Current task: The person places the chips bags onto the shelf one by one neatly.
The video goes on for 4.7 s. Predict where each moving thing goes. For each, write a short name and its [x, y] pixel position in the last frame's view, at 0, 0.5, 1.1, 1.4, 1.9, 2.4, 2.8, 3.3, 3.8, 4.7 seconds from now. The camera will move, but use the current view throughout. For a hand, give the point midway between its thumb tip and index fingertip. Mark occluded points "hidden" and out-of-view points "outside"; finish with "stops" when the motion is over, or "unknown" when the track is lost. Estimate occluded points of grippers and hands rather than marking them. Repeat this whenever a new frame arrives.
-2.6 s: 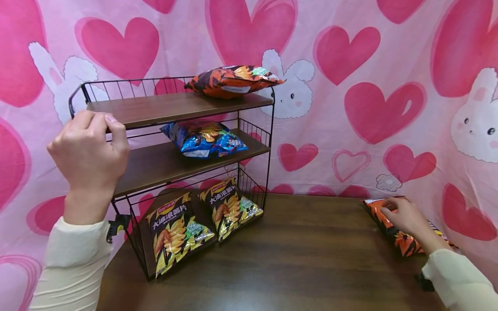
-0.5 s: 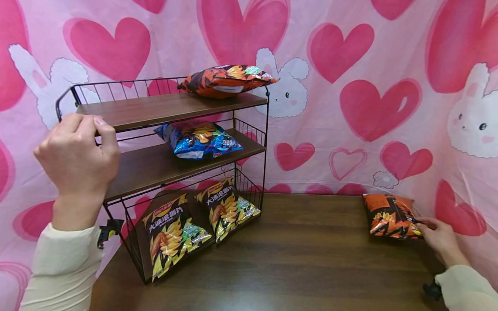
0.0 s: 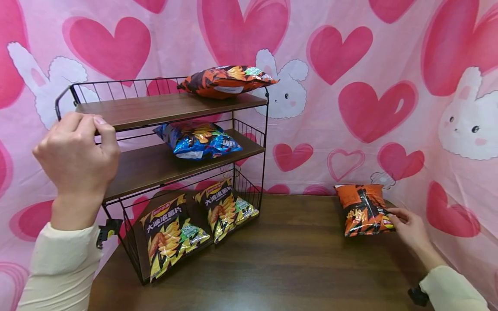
orange and black chips bag: [366, 210] [330, 225] [327, 229] [327, 230] [327, 230] [327, 230] [326, 232] [327, 217] [323, 193] [314, 200]
right hand: [392, 216] [355, 227] [352, 227] [347, 205] [335, 199] [327, 210] [330, 209] [335, 193] [337, 178] [333, 210]

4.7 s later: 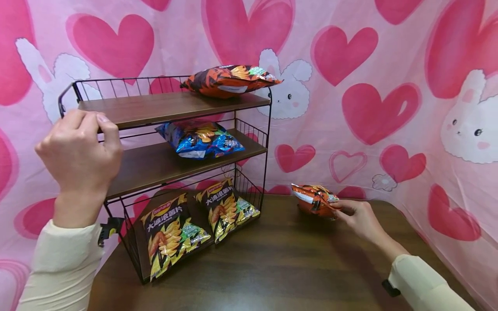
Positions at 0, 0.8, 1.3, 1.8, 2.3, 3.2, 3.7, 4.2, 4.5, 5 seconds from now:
orange and black chips bag: [316, 201] [313, 225] [313, 226] [313, 226] [313, 226] [309, 222] [308, 220] [309, 220] [307, 222] [310, 212]
right hand: [335, 211] [331, 260] [320, 224] [320, 217] [335, 238] [322, 238] [319, 235] [318, 237] [320, 236] [324, 225]

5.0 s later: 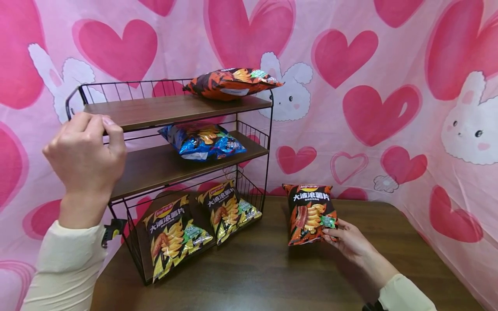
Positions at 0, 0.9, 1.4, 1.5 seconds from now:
orange and black chips bag: [311, 213] [324, 156] [276, 64] [274, 61]
left hand: [97, 122] [100, 122] [105, 123] [115, 124]
right hand: [326, 226] [345, 168] [308, 85] [304, 81]

